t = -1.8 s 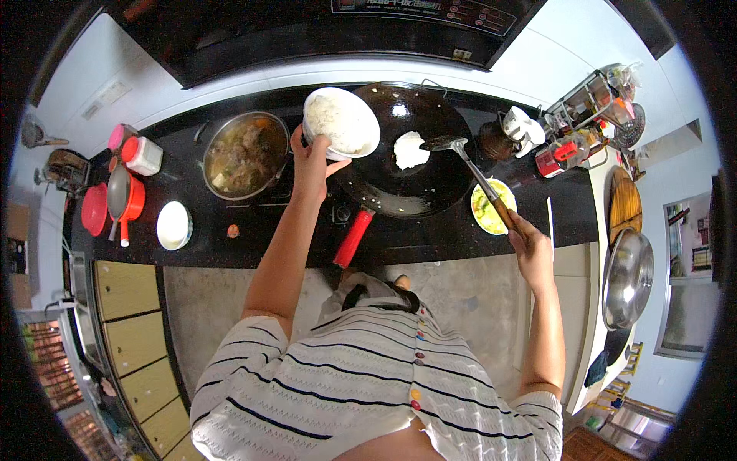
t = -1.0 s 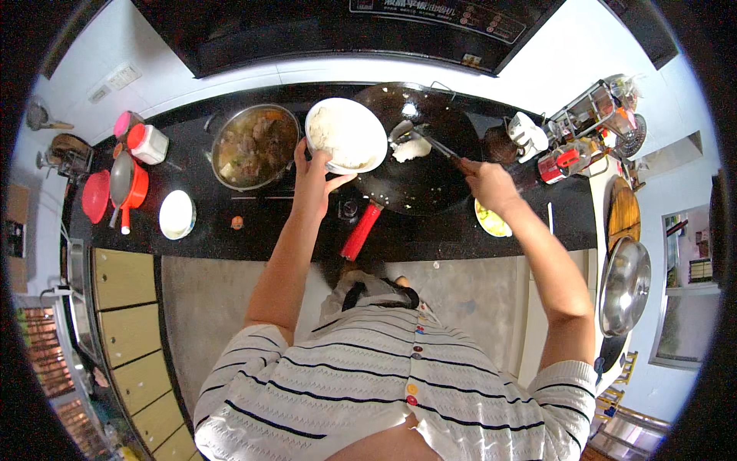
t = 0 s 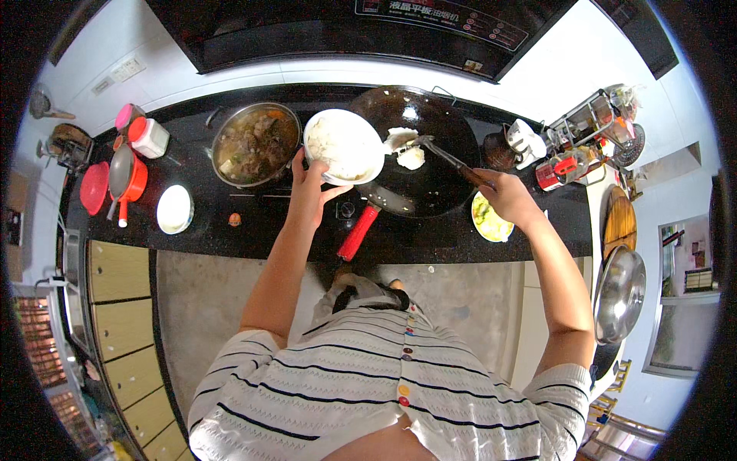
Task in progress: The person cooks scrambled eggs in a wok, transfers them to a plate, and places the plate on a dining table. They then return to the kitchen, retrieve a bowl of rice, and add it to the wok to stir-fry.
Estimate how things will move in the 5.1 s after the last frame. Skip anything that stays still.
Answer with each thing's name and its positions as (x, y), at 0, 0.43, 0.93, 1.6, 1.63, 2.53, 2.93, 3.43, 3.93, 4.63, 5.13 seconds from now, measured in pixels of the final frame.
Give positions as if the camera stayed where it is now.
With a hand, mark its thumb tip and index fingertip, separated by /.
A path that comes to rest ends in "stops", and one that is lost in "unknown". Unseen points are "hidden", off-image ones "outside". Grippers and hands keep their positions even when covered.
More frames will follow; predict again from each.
white bowl of rice: (343, 148) (353, 148) (353, 150) (359, 148) (360, 149) (393, 153) (395, 155) (394, 146) (389, 145) (396, 151) (389, 151)
metal spatula with wooden handle: (450, 160) (463, 163) (467, 157) (456, 154) (457, 157) (478, 198) (461, 208) (457, 203) (469, 202) (457, 204) (438, 204)
clump of white rice: (407, 150) (405, 147) (405, 147) (405, 147) (405, 147) hidden hidden hidden hidden hidden (403, 130)
left hand: (323, 160)/(314, 147) (330, 165)/(324, 148) (331, 168)/(323, 145) (335, 162)/(329, 144) (336, 162)/(330, 144) (381, 174)/(362, 140) (387, 178)/(366, 142) (389, 169)/(363, 138) (385, 170)/(361, 133) (377, 175)/(360, 143) (380, 165)/(359, 146)
right hand: (482, 187)/(475, 167) (503, 169)/(484, 153) (477, 156)/(478, 155) (457, 167)/(458, 154) (461, 169)/(462, 157) (519, 207)/(512, 211) (491, 228)/(486, 232) (499, 228)/(494, 224) (508, 220)/(500, 215) (490, 224)/(478, 225) (457, 239)/(447, 235)

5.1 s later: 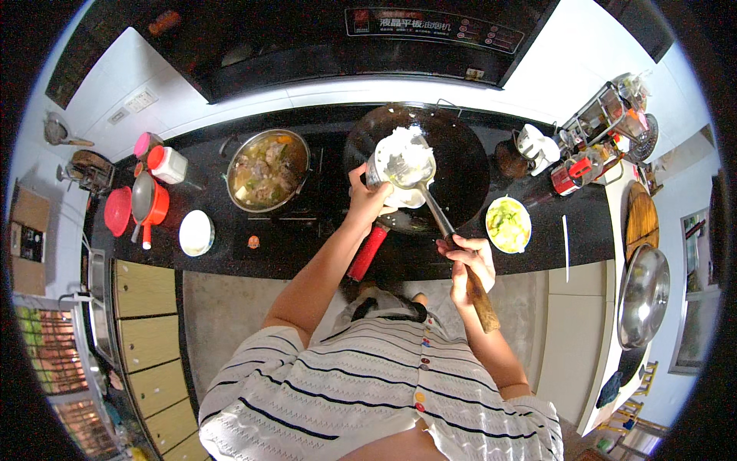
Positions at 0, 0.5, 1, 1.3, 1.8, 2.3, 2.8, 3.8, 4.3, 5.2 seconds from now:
white bowl of rice: (397, 169) (386, 177) (386, 178) (397, 178) (400, 170) (398, 167) (368, 172) (254, 260) (201, 249) (125, 261)
metal spatula with wooden handle: (442, 222) (478, 196) (485, 222) (455, 237) (448, 239) (453, 231) (421, 230) (408, 216) (351, 238) hidden
clump of white rice: (409, 148) (426, 166) stops
left hand: (389, 184)/(368, 167) (377, 188)/(356, 172) (365, 195)/(353, 167) (374, 193)/(362, 164) (380, 186)/(366, 158) (385, 187)/(369, 163) (345, 190)/(340, 170) (244, 286)/(248, 263) (197, 271)/(194, 256) (117, 274)/(122, 270)
right hand: (461, 258)/(453, 253) (473, 226)/(470, 220) (521, 238)/(515, 231) (486, 274)/(481, 267) (477, 281)/(469, 272) (504, 251)/(493, 241) (497, 234)/(495, 222) (453, 189)/(457, 183) (462, 224)/(454, 217) (133, 262)/(136, 247)

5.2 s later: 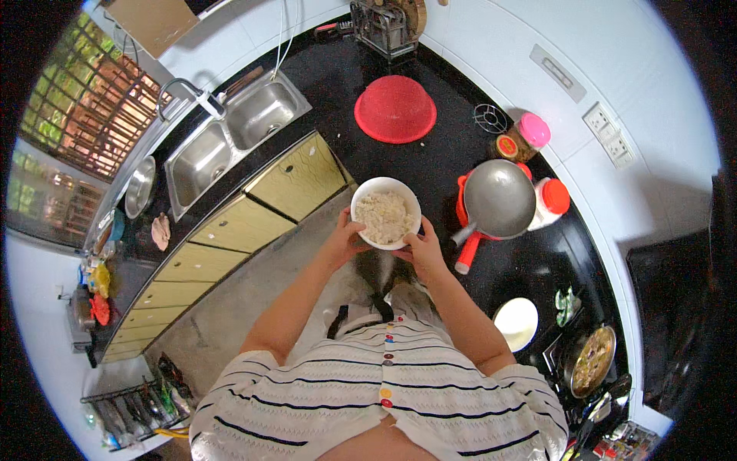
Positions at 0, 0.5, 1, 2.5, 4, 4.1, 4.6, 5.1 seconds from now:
white bowl of rice: (386, 213) (414, 197) (415, 187) hidden hidden hidden hidden hidden
metal spatula with wooden handle: hidden hidden hidden (582, 459) (606, 460) (606, 460) (612, 452) outside
red plastic colander: (395, 109) (400, 114) (416, 108) (436, 167) stops
clump of white rice: (598, 401) (598, 401) (598, 401) (598, 401) (607, 390) (609, 389) (605, 391) (600, 405)
left hand: (363, 223)/(360, 208) (372, 137)/(360, 131) (381, 123)/(383, 127) (496, 430)/(528, 431) (559, 432)/(567, 420) stops
right hand: (406, 238)/(417, 215) (417, 219)/(439, 209) (413, 206)/(435, 204) outside/(475, 457) (611, 436)/(610, 434) (613, 436)/(611, 434) (616, 429)/(615, 427) (618, 443)/(617, 442)

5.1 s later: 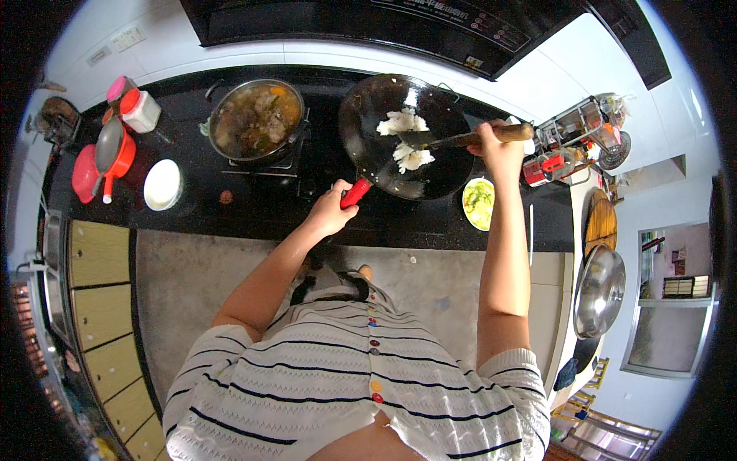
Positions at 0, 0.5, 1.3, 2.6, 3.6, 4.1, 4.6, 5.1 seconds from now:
metal spatula with wooden handle: (461, 139) (454, 148) (450, 145) (450, 140) (446, 129) (441, 147) (451, 140) (444, 124)
clump of white rice: (407, 136) (408, 135) (409, 130) (410, 137) (397, 120) (406, 124) stops
right hand: (479, 125)/(478, 128) (468, 134)/(470, 138) (464, 145)/(463, 144) (463, 124)/(467, 130) (458, 122)/(459, 124) (453, 138)/(455, 142) (468, 122)/(470, 127) (455, 111)/(459, 115)

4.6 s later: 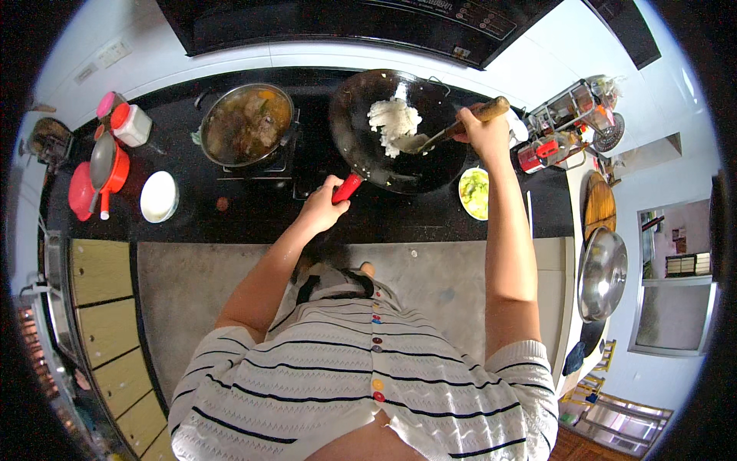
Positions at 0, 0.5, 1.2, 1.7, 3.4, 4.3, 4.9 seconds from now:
metal spatula with wooden handle: (444, 133) (437, 118) (437, 133) (437, 143) (444, 120) (444, 120) (437, 128)
right hand: (462, 114)/(464, 119) (448, 103)/(452, 108) (452, 128)/(452, 130) (455, 139)/(455, 143) (451, 109)/(454, 109) (456, 110)/(457, 108) (446, 110)/(452, 113)

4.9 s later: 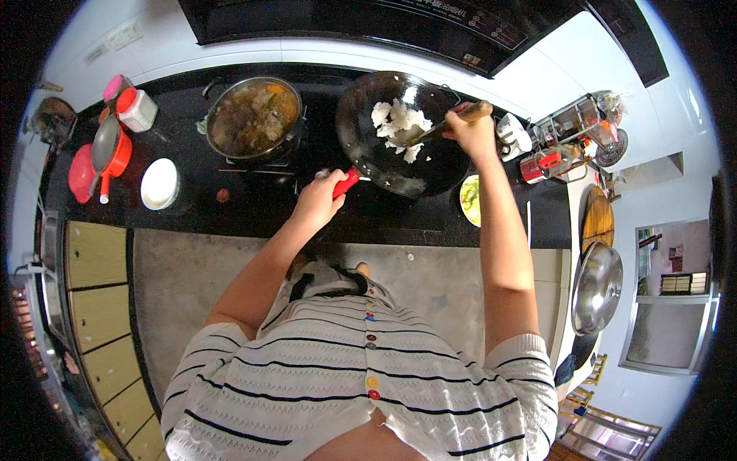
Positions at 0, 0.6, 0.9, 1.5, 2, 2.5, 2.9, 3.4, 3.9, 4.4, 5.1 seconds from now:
metal spatula with wooden handle: (436, 130) (435, 132) (432, 135) (433, 123) (428, 135) (438, 133) (429, 132) (433, 143) (444, 152) (462, 151) (434, 126)
right hand: (446, 113)/(452, 116) (448, 113)/(453, 116) (444, 114)/(446, 121) (448, 109)/(448, 114) (442, 128)/(442, 132) (446, 132)/(450, 134) (437, 135)/(440, 137) (447, 139)/(448, 142) (456, 153)/(458, 154) (474, 138)/(477, 142) (447, 127)/(448, 128)

